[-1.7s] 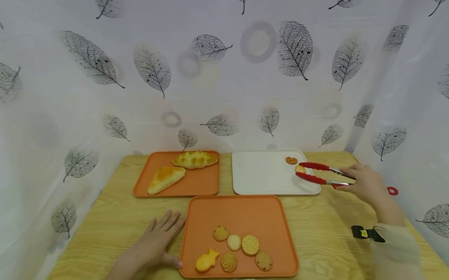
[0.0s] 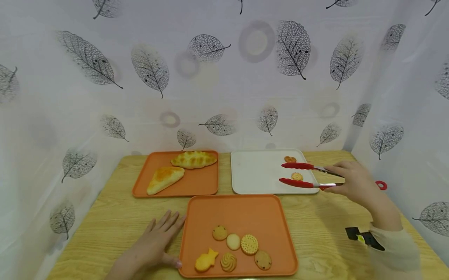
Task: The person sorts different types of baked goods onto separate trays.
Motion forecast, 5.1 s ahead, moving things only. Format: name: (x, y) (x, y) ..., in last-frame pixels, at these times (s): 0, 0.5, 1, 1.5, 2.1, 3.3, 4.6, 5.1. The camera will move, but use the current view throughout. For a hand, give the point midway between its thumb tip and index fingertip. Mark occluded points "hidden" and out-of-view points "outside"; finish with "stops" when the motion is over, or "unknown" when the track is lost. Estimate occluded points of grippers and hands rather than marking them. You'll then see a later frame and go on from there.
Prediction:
red-tipped metal tongs: (328, 178) (306, 190) (286, 209) (282, 225) (282, 214) (284, 201) (309, 170) (307, 165)
round dotted yellow cracker: (250, 244) (250, 244) (250, 244) (250, 244) (246, 229) (248, 210) (274, 159) (276, 155)
right hand: (326, 181) (305, 193) (286, 211) (283, 227) (283, 216) (285, 203) (309, 172) (307, 166)

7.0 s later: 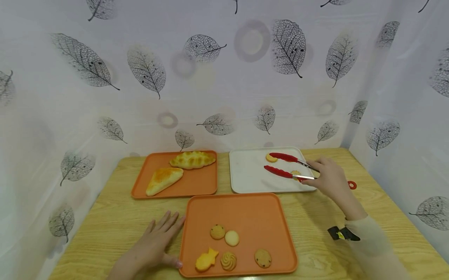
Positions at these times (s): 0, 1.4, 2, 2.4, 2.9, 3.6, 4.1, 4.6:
red-tipped metal tongs: (306, 171) (311, 235) (302, 236) (298, 235) (298, 230) (311, 196) (318, 180) (317, 177)
chocolate chip cookie: (263, 258) (263, 258) (259, 254) (258, 251) (257, 243) (267, 200) (276, 177) (280, 173)
right hand: (306, 173) (308, 236) (299, 240) (296, 238) (298, 230) (311, 199) (320, 183) (318, 180)

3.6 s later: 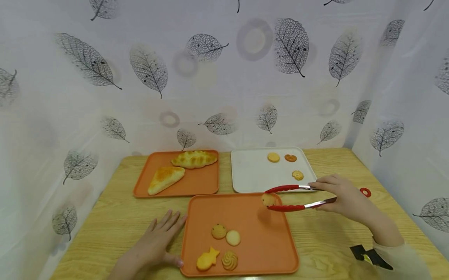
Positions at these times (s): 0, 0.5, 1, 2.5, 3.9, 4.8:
red-tipped metal tongs: (313, 196) (321, 180) (319, 178) (301, 191) (269, 223) (274, 213)
chocolate chip cookie: (269, 200) (278, 177) (282, 173) (279, 176) stops
plain pale round cookie: (233, 237) (233, 237) (233, 237) (233, 237) (233, 237) (238, 225)
right hand: (313, 199) (322, 184) (320, 180) (303, 193) (267, 225) (274, 215)

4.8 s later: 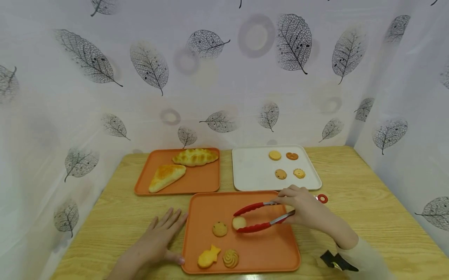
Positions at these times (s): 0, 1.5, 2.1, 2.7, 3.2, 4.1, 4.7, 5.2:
red-tipped metal tongs: (276, 212) (293, 156) (290, 155) (288, 155) (290, 155) (297, 175) (282, 208) (274, 231)
plain pale round cookie: (239, 223) (258, 154) stops
right hand: (275, 213) (294, 157) (289, 156) (287, 157) (288, 156) (296, 178) (282, 210) (274, 231)

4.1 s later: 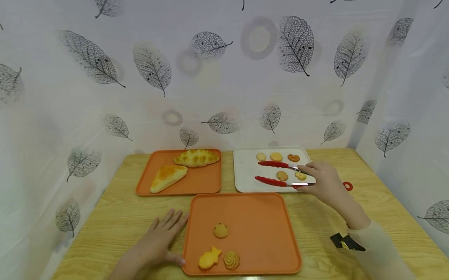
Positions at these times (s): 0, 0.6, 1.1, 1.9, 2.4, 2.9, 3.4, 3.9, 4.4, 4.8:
red-tipped metal tongs: (299, 177) (283, 210) (275, 233) (269, 237) (267, 235) (270, 230) (279, 213) (289, 192) (297, 179) (302, 177)
swirl butter cookie: (232, 260) (232, 260) (232, 260) (231, 259) (231, 255) (233, 248) (239, 223) (249, 195) (259, 178) (267, 175)
right hand: (298, 180) (284, 211) (276, 232) (268, 239) (266, 238) (269, 233) (278, 214) (291, 194) (298, 182) (303, 180)

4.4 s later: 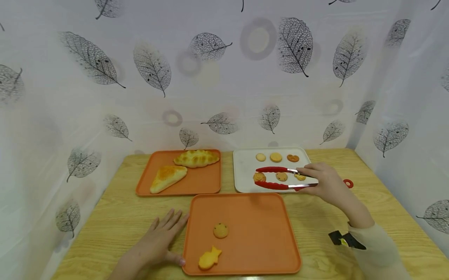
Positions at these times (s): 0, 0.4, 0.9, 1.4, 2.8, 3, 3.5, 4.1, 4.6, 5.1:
red-tipped metal tongs: (297, 179) (302, 177) (301, 177) (297, 175) (296, 183) (288, 189) (270, 205) (258, 215) stops
right hand: (298, 182) (302, 180) (299, 178) (297, 177) (296, 185) (289, 191) (269, 207) (258, 218) stops

